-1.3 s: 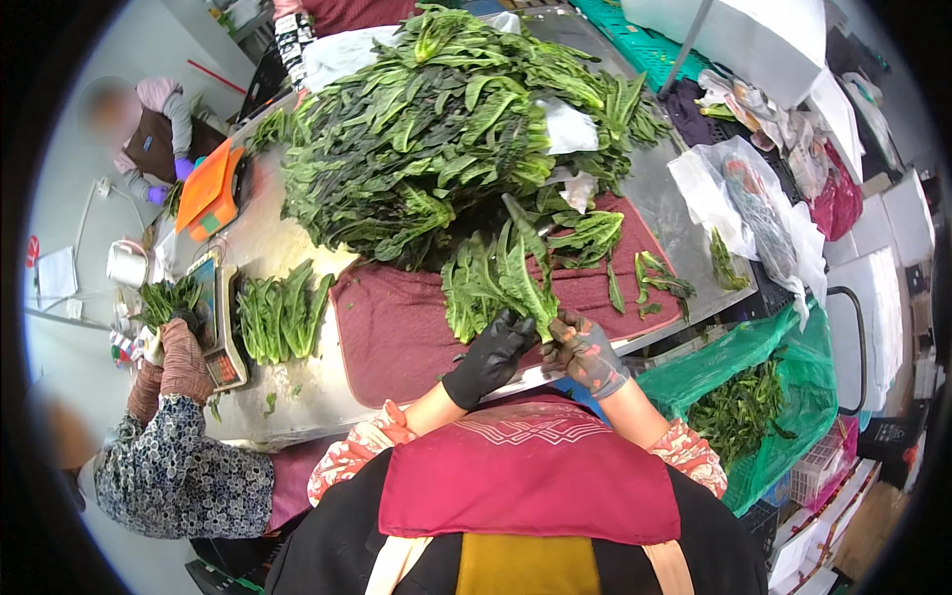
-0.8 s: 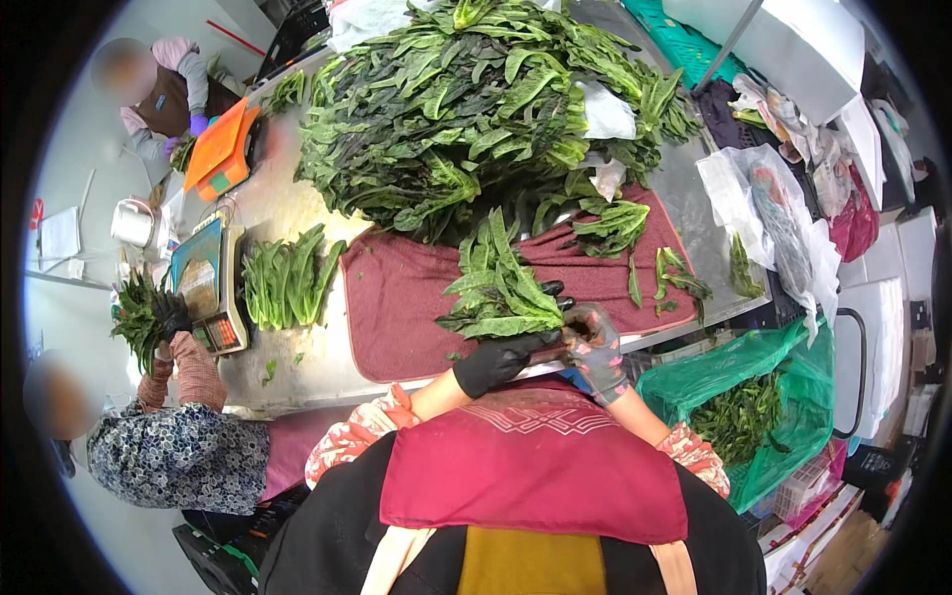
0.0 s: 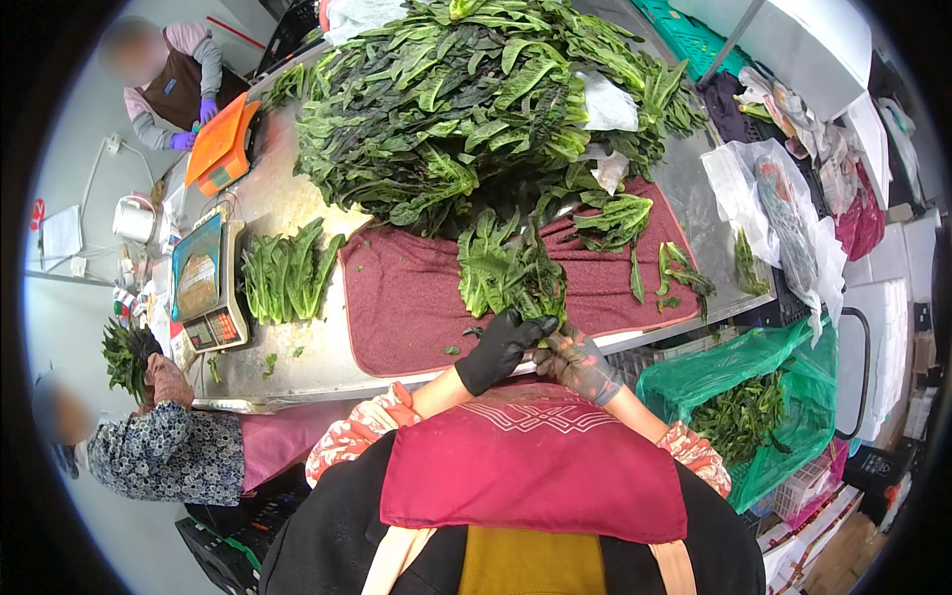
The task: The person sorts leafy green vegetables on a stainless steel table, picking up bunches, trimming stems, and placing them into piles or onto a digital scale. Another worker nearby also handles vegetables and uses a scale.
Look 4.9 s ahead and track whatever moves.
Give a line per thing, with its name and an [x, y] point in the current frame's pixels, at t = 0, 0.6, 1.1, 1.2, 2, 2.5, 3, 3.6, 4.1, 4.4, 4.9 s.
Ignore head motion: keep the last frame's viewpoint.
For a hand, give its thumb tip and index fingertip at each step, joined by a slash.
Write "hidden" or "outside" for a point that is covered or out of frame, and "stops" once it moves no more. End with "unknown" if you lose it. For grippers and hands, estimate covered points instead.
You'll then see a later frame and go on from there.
leafy lettuce head: [533, 283] [494, 277] [492, 280] [505, 277] [503, 296] [507, 290] [501, 298] [504, 288] [494, 302] [472, 298] [355, 284]
small lettuce head: [614, 222] [614, 222] [631, 217] [631, 221] [526, 275] [544, 266] [526, 288] [568, 257] [516, 285] [501, 279] [372, 278]
left hand: [544, 330]/[552, 312] [532, 330]/[539, 301] [516, 317]/[529, 301] [529, 316]/[543, 308] [534, 317]/[546, 305] [535, 309]/[554, 302] [536, 346]/[548, 326] [531, 319]/[546, 305] [518, 353]/[541, 318] [518, 331]/[518, 312] [366, 303]/[337, 285]
right hand: [552, 345]/[540, 332] [561, 332]/[553, 308] [660, 231]/[661, 208] [676, 246]/[670, 233] [585, 304]/[590, 283] [575, 319]/[572, 299] [584, 328]/[577, 313] [590, 304]/[576, 303] [568, 322]/[557, 320] [575, 304]/[573, 301] [509, 320]/[525, 295]

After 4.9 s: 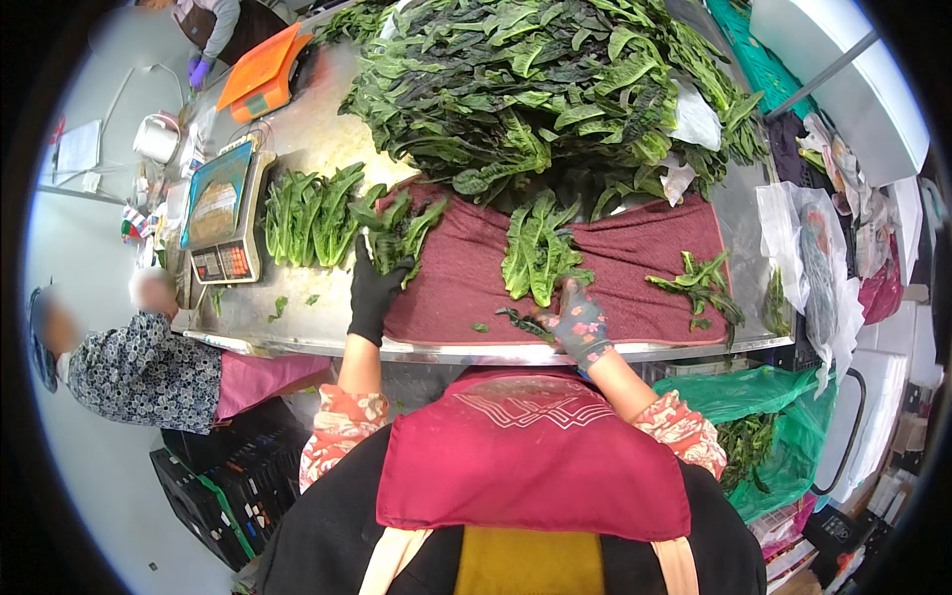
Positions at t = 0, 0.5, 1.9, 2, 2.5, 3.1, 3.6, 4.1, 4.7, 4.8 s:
leafy lettuce head: [522, 256] [533, 269] [541, 282] [542, 281] [529, 281] [361, 228] stops
long-leaved lettuce head: [550, 247] [550, 247] [550, 247] [550, 247] [550, 247] [550, 247] [540, 245] [510, 267] [521, 266] [521, 268]
left hand: [401, 260]/[372, 235] [529, 309]/[537, 291] [538, 303]/[554, 291] [538, 299]/[556, 289] [531, 309]/[547, 294] [384, 263]/[357, 252] [495, 294]/[488, 264] [532, 306]/[553, 291] [552, 335]/[560, 297] [550, 343]/[562, 311]
right hand: [546, 307]/[567, 284] [553, 326]/[556, 310] [592, 321]/[590, 308] [599, 316]/[597, 305] [567, 308]/[566, 303] [595, 281]/[593, 268] [548, 297]/[554, 247] [563, 313]/[558, 303] [567, 323]/[563, 307] [557, 326]/[557, 308]

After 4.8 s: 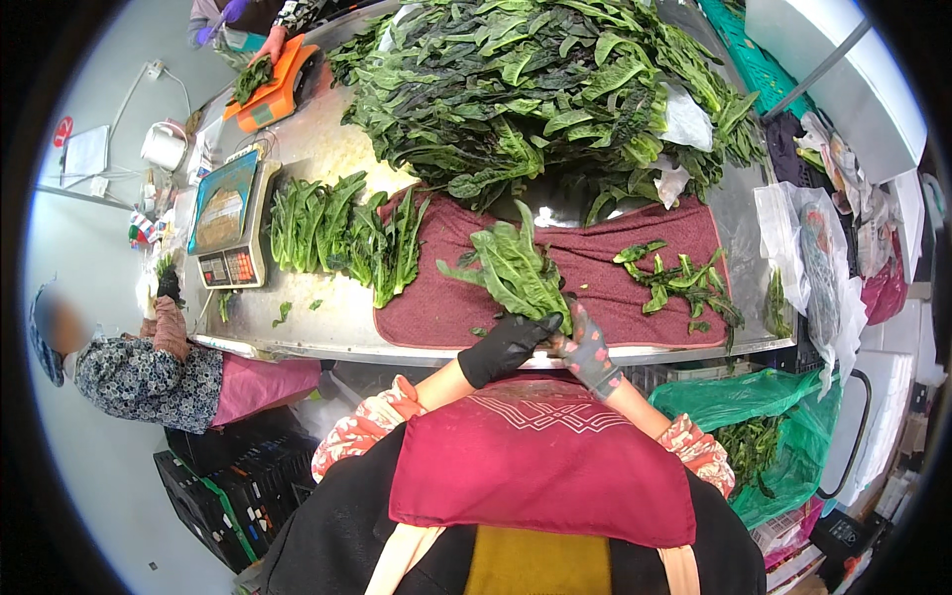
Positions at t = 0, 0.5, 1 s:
long-leaved lettuce head: [518, 274] [513, 268] [404, 235]
left hand: [547, 348]/[559, 316] [538, 320]/[543, 304] [416, 280]/[391, 249]
right hand: [553, 330]/[553, 312] [551, 309]/[526, 328] [529, 331]/[518, 334]

